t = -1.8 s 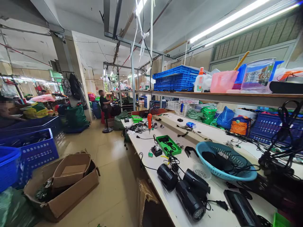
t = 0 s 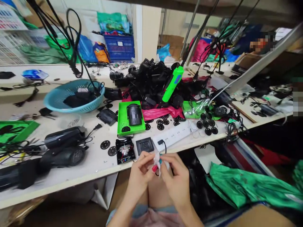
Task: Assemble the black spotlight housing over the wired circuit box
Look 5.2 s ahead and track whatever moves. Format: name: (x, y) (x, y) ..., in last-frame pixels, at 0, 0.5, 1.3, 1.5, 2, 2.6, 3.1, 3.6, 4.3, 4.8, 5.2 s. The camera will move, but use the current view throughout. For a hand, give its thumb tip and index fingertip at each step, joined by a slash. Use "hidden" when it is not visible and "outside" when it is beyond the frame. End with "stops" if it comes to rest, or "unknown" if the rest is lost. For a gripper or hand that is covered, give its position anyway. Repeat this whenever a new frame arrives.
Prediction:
white wiping cloth: (160, 164) (157, 161) (155, 127) stops
clear faceted round lens: (156, 159) (148, 146) (125, 150) (120, 151) (124, 153) (131, 176) (139, 155) (138, 144) (125, 143) (131, 146) (132, 148)
black half housing with wired circuit: (125, 150) (125, 150) (125, 150) (125, 150) (125, 150) (125, 150) (125, 150) (130, 151) (131, 159) (133, 163) (139, 169)
left hand: (158, 164)/(159, 155) (146, 147)/(154, 147) (121, 151)/(133, 148) (121, 155)/(125, 147) (127, 158)/(128, 151) (127, 185)/(134, 183) (115, 149)/(120, 151) (121, 148)/(126, 148) (118, 155)/(124, 154) (121, 157)/(126, 157) (132, 161)/(135, 158)
right hand: (162, 163)/(157, 161) (164, 158)/(159, 157) (158, 161)/(149, 166) (165, 194)/(165, 185) (181, 191)/(179, 189) (135, 170)/(134, 174) (148, 151)/(147, 153) (146, 142)/(145, 144) (135, 139)/(132, 142) (135, 138)/(133, 137) (123, 137)/(132, 152)

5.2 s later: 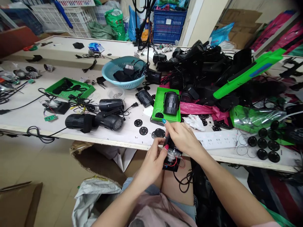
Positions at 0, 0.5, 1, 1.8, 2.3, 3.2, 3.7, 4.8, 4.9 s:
clear faceted round lens: (168, 134) (167, 137) (159, 125) (158, 126) (149, 126) (145, 123) hidden hidden hidden
black half housing with wired circuit: (172, 156) (164, 151) (165, 136) (163, 141) (151, 139) (139, 137) (141, 150) stops
black housing cover with bracket: (171, 103) (171, 103) (171, 103) (171, 103) (171, 103) (170, 107) (158, 143) stops
left hand: (166, 146)/(168, 144) (156, 144)/(161, 139) (161, 154)/(161, 135) (165, 155)/(157, 134) (153, 151)/(151, 132) (137, 131)/(150, 128) (145, 135)/(156, 129) (156, 142)/(154, 130) (163, 148)/(152, 131)
right hand: (163, 120)/(167, 137) (172, 122)/(166, 127) (183, 159)/(181, 155) (177, 164)/(174, 167) (181, 128)/(181, 123) (171, 124)/(173, 96) (167, 161)/(156, 127) (167, 163)/(154, 132) (166, 163)/(152, 135)

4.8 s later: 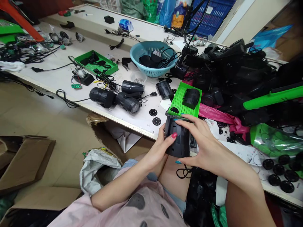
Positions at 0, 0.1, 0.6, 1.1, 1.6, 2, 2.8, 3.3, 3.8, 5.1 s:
black half housing with wired circuit: (169, 136) (167, 135) (185, 156) (193, 159) (193, 160) (186, 158) (196, 164) (181, 147) (184, 151) (173, 135)
black housing cover with bracket: (178, 137) (175, 136) (187, 150) (197, 154) (196, 155) (190, 152) (202, 157) (183, 142) (185, 147) (175, 130)
left hand: (176, 133)/(173, 122) (182, 141)/(171, 122) (199, 161)/(189, 135) (209, 168)/(197, 141) (207, 171)/(196, 144) (199, 164)/(189, 141) (204, 177)/(200, 147) (187, 157)/(181, 132) (187, 161)/(184, 136) (169, 124)/(173, 125)
right hand: (179, 156)/(176, 124) (178, 156)/(174, 125) (210, 137)/(200, 123) (209, 142)/(206, 138) (207, 141)/(198, 130) (198, 138)/(188, 131) (214, 155)/(201, 130) (190, 150)/(194, 137) (189, 152)/(196, 142) (186, 152)/(180, 155)

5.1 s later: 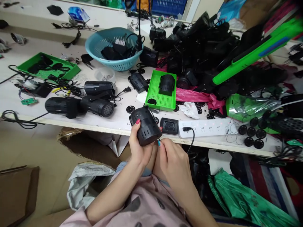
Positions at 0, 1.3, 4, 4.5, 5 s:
clear faceted round lens: hidden (147, 137) (151, 141) (166, 132) hidden
black half housing with wired circuit: (148, 131) (151, 146) (151, 160) (163, 144) (177, 170)
black housing cover with bracket: (146, 125) (148, 141) (150, 169) (165, 150) (176, 168)
left hand: (140, 121)/(147, 119) (161, 154)/(144, 134) unknown
right hand: (163, 144)/(159, 149) (166, 123)/(151, 125) (148, 148)/(149, 125) (200, 158)/(184, 131) (166, 128)/(160, 132)

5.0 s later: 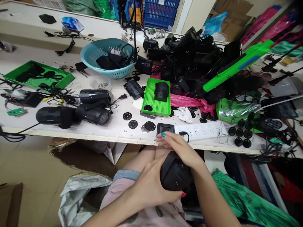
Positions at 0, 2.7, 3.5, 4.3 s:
clear faceted round lens: hidden (165, 144) (157, 136) hidden
black half housing with wired circuit: (176, 175) (164, 163) (153, 149) (150, 155)
black housing cover with bracket: (175, 173) (164, 164) (151, 147) (149, 151)
left hand: (180, 192)/(176, 152) (165, 166)/(157, 139) (161, 157)/(150, 137) (154, 147)/(150, 134)
right hand: (164, 134)/(158, 138) (167, 158)/(169, 134) (149, 149)/(149, 125) (230, 83)/(250, 76)

